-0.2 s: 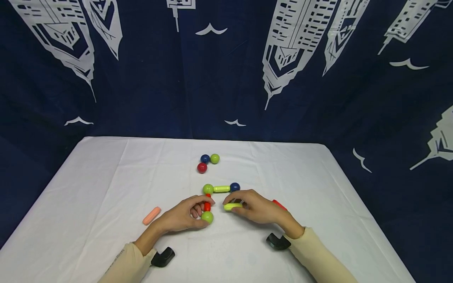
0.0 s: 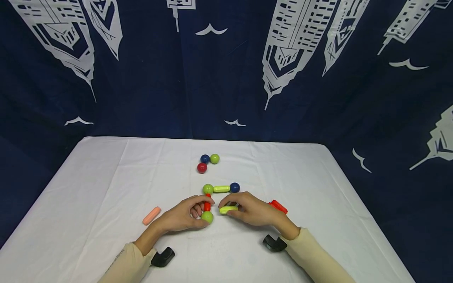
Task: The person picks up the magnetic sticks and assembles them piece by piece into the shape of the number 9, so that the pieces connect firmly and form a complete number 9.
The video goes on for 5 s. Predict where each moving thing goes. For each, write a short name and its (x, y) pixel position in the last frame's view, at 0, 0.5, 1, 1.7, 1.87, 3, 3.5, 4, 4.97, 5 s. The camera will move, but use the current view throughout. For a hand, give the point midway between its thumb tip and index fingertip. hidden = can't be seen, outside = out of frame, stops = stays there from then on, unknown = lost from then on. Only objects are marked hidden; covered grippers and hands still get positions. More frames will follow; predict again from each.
yellow-green magnetic stick: (229, 209) (225, 214) stops
green magnetic ball: (214, 159) (214, 159) (214, 159) (214, 159) (214, 159) (214, 159) (214, 159) (215, 162) (235, 165) (236, 166)
right hand: (228, 211) (224, 216) (224, 217) (229, 198) (230, 186) (222, 155) (221, 159) (220, 161) (236, 166) (237, 167)

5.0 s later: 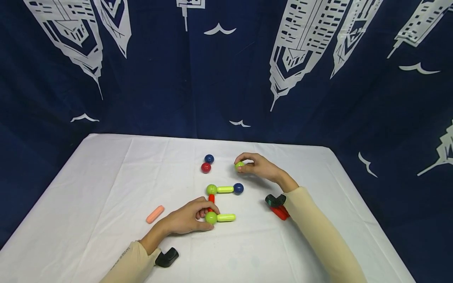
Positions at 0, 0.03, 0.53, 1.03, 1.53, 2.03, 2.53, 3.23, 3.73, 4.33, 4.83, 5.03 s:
green magnetic ball: (240, 166) (241, 167) (245, 183) (248, 201) (245, 211) (241, 216) stops
right hand: (241, 167) (242, 168) (247, 183) (249, 203) (246, 214) (244, 218) (250, 211) (281, 201) (288, 203) (288, 205) (286, 203) (286, 202)

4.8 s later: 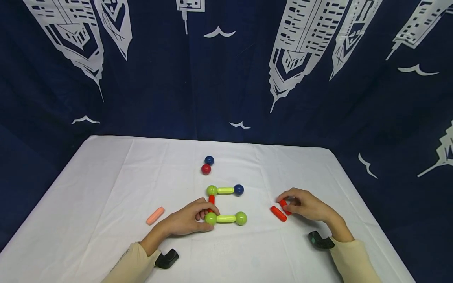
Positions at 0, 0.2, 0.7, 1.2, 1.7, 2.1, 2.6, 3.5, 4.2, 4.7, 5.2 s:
red magnetic stick: (285, 207) (284, 205) (276, 197) (261, 195) (245, 198) (242, 202) (240, 203) (239, 201) stops
right hand: (286, 205) (286, 203) (278, 196) (262, 192) (247, 195) (245, 198) (244, 197) (244, 193) (257, 192) (271, 200) (280, 206)

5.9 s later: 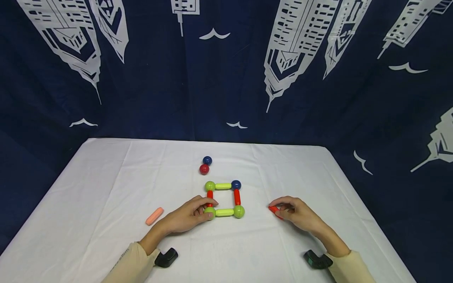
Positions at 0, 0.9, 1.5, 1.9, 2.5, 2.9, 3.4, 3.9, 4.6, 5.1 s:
red magnetic stick: (276, 212) (273, 211) (252, 223) (245, 227) (242, 227) stops
right hand: (278, 210) (273, 209) (254, 218) (248, 222) (245, 223) (244, 223) (245, 222) (243, 208) stops

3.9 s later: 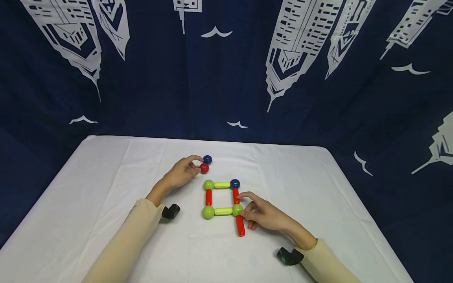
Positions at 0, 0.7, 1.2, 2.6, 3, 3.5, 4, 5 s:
red magnetic ball: (204, 168) (203, 169) (201, 170) (232, 244) (238, 243) (241, 243) stops
left hand: (207, 166) (210, 169) (208, 170) (240, 243) (248, 241) (252, 242) (251, 242) (220, 228)

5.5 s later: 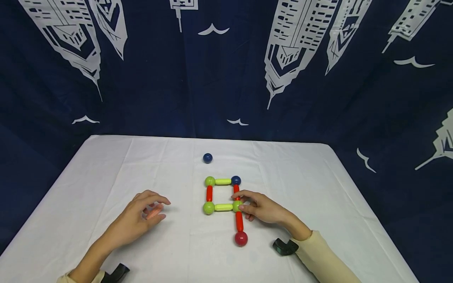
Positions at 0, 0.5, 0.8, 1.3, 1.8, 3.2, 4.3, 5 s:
pink magnetic stick: (154, 212) (154, 212) (154, 210) (161, 211) (183, 216) (223, 236) stops
left hand: (173, 211) (160, 216) (158, 212) (166, 212) (189, 219) (228, 236) (224, 223) (210, 172)

